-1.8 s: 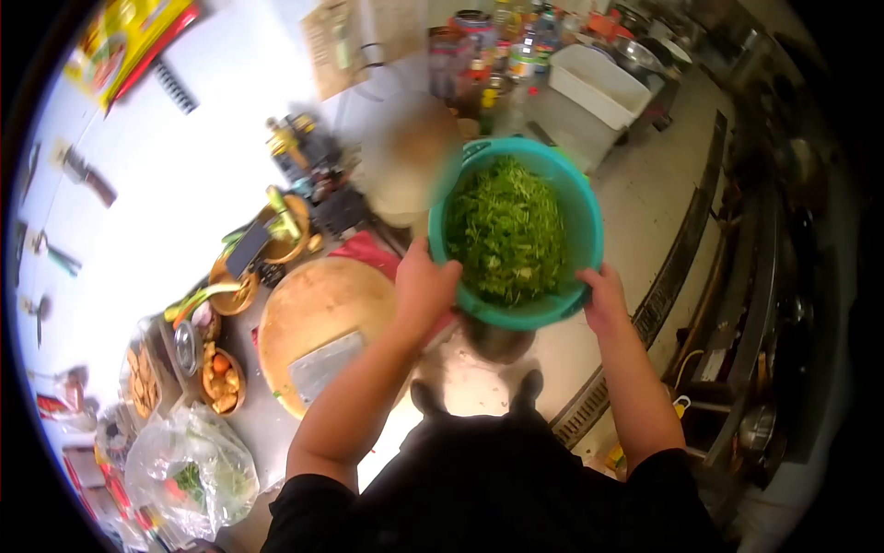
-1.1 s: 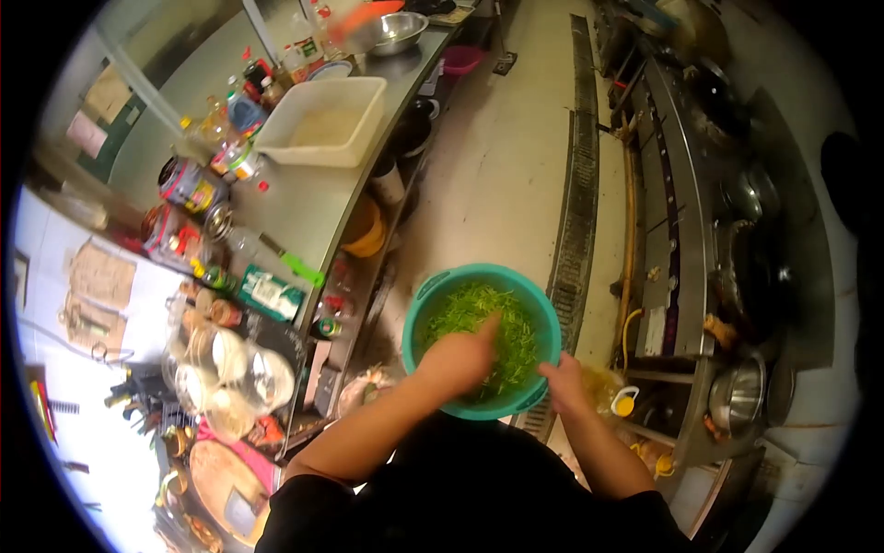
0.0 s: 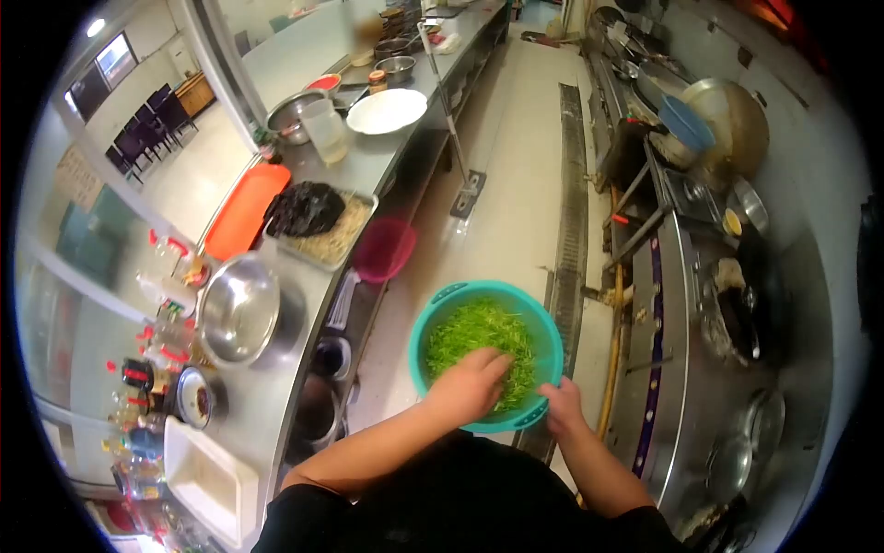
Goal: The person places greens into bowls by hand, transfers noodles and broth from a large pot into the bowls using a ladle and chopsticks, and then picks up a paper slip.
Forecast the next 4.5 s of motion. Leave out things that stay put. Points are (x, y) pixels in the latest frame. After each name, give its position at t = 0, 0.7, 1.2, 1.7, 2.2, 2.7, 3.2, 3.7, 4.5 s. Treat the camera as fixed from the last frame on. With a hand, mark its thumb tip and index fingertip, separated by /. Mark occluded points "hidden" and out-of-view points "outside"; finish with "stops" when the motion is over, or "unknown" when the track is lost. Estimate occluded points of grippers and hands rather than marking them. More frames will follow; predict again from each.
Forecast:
teal plastic colander of greens: (486, 355) (558, 104) (528, 42) (515, 22) (478, 16) stops
handful of chopped greens: hidden hidden hidden hidden (481, 1) outside (448, 5) stops
left hand: (499, 389)/(509, 359) (533, 60)/(531, 67) (514, 16)/(512, 17) outside/(500, 1) outside outside outside outside outside
right hand: (540, 388)/(537, 377) (586, 81)/(585, 81) (526, 12)/(522, 10) outside outside outside outside outside outside

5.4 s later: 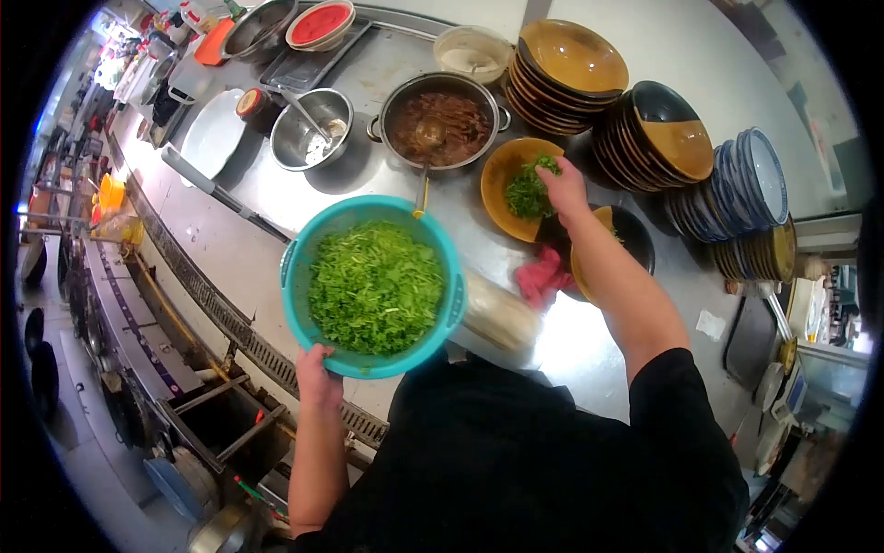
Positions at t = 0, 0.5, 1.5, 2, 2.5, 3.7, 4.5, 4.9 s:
teal plastic colander of greens: (373, 286) (344, 232) (354, 205) stops
yellow and black bowl: (619, 249) (619, 249) (619, 249) (619, 249) (619, 249) (652, 301) (771, 352) (782, 339)
yellow and black bowl: (532, 189) (532, 189) (532, 189) (532, 189) (532, 189) (550, 175) (737, 336) (763, 335)
handful of chopped greens: (615, 238) (615, 238) (606, 241) (602, 248) (605, 255) (635, 294) (763, 348) (776, 334)
handful of chopped greens: (530, 189) (527, 190) (532, 189) (532, 189) (532, 189) (552, 181) (733, 338) (760, 337)
left hand: (327, 348)/(322, 333) (312, 283)/(313, 276) (345, 319)/(357, 327) (350, 355)/(353, 359) (364, 366)/(364, 366) (573, 211)/(570, 211) (764, 371)/(763, 347) (778, 356)/(775, 344)
right hand: (539, 168)/(548, 160) (533, 162)/(542, 157) (640, 240)/(645, 221) (626, 263)/(629, 256) (636, 266)/(640, 252) (681, 344)/(677, 334) (777, 370)/(776, 365) (785, 372)/(782, 368)

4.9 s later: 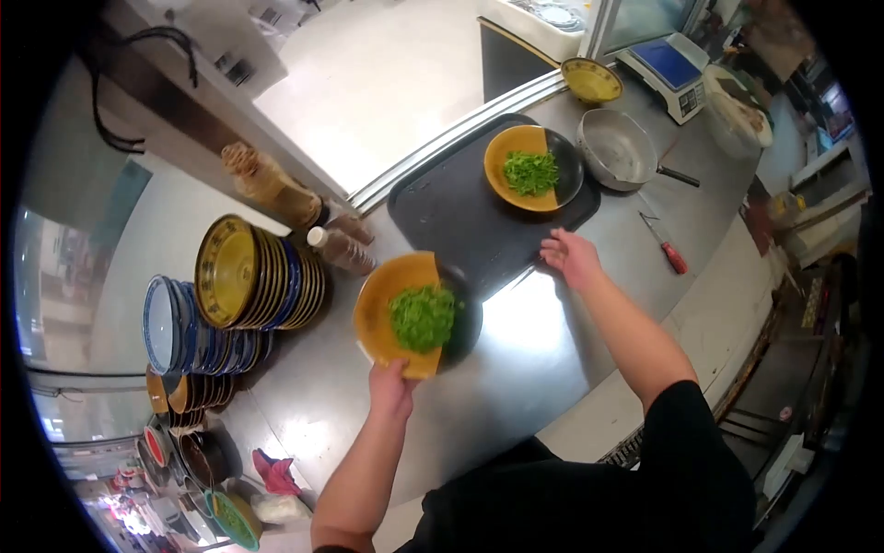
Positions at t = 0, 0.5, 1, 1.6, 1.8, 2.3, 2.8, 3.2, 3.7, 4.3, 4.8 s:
yellow and black bowl: (417, 314) (458, 229) (469, 214) (466, 228) (466, 228) hidden hidden hidden hidden hidden hidden
handful of chopped greens: (423, 317) (462, 231) (471, 216) (472, 232) (472, 232) hidden hidden hidden hidden hidden hidden
metal saucepan with black handle: (616, 149) (616, 149) (635, 140) (746, 389) (699, 465) (716, 484) (775, 486) hidden hidden hidden hidden
left hand: (404, 361)/(397, 343) (467, 258)/(459, 252) (472, 248)/(473, 246) (544, 384)/(546, 383) (623, 411)/(620, 413) (697, 391)/(696, 389) (738, 344)/(735, 339) (799, 334)/(799, 332) (800, 355)/(797, 355) (821, 372)/(820, 367) (822, 317)/(819, 315)
right hand: (562, 229)/(553, 231) (674, 180)/(682, 162) (669, 202)/(675, 202) (700, 450)/(697, 458) (669, 501)/(667, 510) (708, 503)/(699, 511) (767, 483)/(765, 486) unknown

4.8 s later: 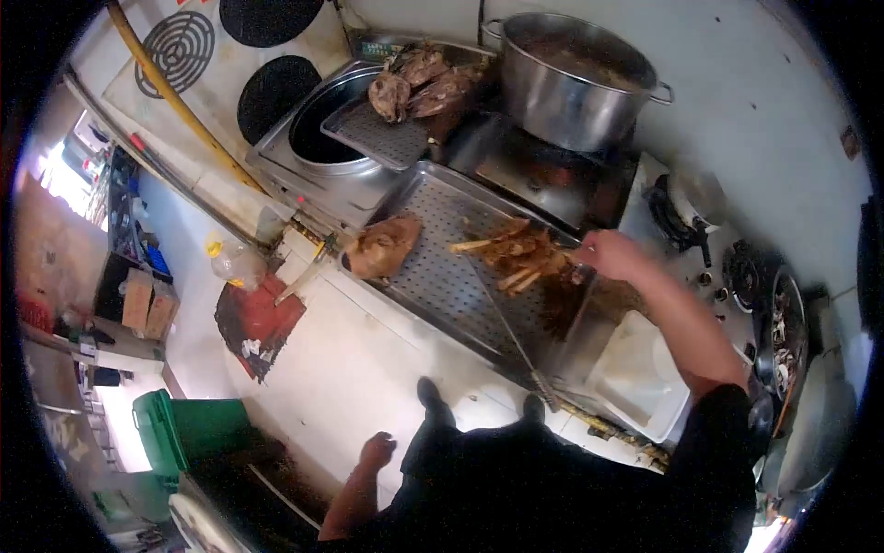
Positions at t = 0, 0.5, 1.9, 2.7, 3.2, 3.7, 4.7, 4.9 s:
wooden chopstick: hidden hidden hidden hidden hidden hidden (692, 515) (748, 518)
left hand: (391, 444)/(390, 444) (298, 412)/(294, 410) (405, 339)/(402, 339) (629, 487)/(625, 482) (710, 514)/(708, 509) (690, 478)/(692, 466) (690, 524)/(688, 523) (745, 524)/(744, 521)
right hand: (580, 256)/(590, 252) (527, 177)/(536, 184) (488, 524)/(483, 527) outside outside outside (756, 518)/(756, 516) (760, 520)/(761, 515)

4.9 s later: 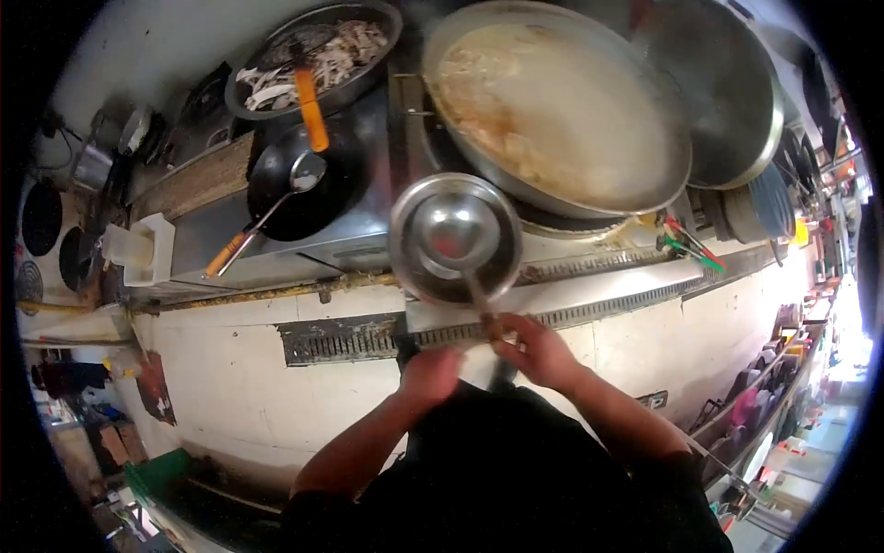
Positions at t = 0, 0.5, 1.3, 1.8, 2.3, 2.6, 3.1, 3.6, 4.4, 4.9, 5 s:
large steel ladle with wooden handle: (456, 229) (447, 232) (514, 95) (502, 105) (507, 99) (503, 96) (530, 97) (490, 182) (355, 549) outside outside
wooden chopstick: (474, 343) (649, 290) (616, 142) (589, 105) (590, 90) (588, 85) (634, 100) (624, 212) outside outside outside
left hand: (454, 362)/(456, 356) (512, 321)/(504, 325) (574, 313)/(554, 317) (499, 423)/(492, 430) (499, 401)/(494, 406) (493, 413)/(487, 414) (465, 406)/(461, 407) (475, 453)/(475, 453) outside outside outside
right hand: (508, 344)/(506, 327) (633, 313)/(622, 316) (612, 191)/(606, 197) (604, 153)/(607, 151) (587, 139)/(593, 143) (583, 132)/(587, 137) (626, 149)/(620, 153) (632, 286)/(609, 279) outside outside outside

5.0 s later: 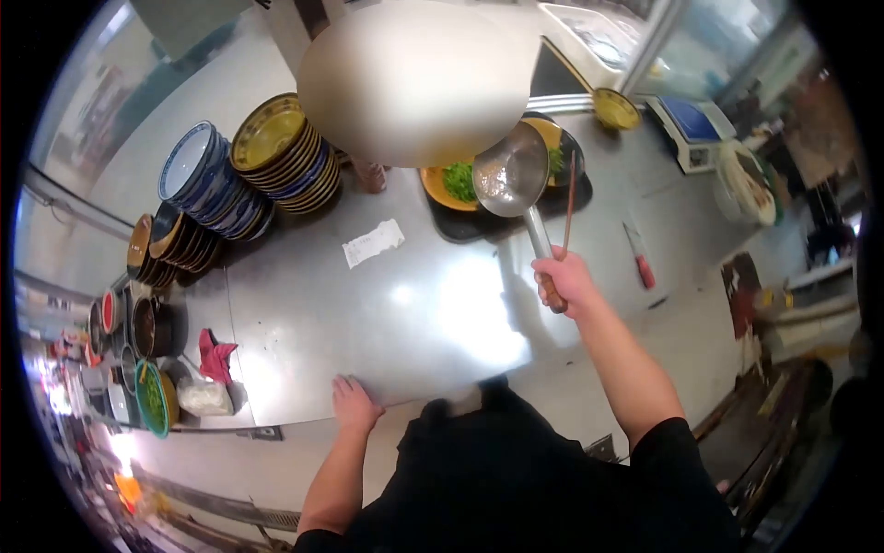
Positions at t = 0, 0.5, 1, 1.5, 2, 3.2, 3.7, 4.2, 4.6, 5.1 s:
large steel ladle with wooden handle: (511, 169) (513, 129) (557, 117) (595, 139) (634, 490) outside outside outside outside outside
wooden chopstick: (569, 205) (579, 151) (599, 162) (637, 189) (603, 519) outside outside outside outside outside
left hand: (381, 407)/(348, 377) (388, 409)/(352, 371) (386, 408)/(350, 370) (375, 407)/(348, 372) (512, 508)/(515, 503) outside outside outside outside outside
right hand: (536, 264)/(544, 265) (562, 199)/(562, 201) (602, 199)/(603, 187) (599, 224)/(598, 225) (561, 529)/(551, 520) outside outside outside outside outside

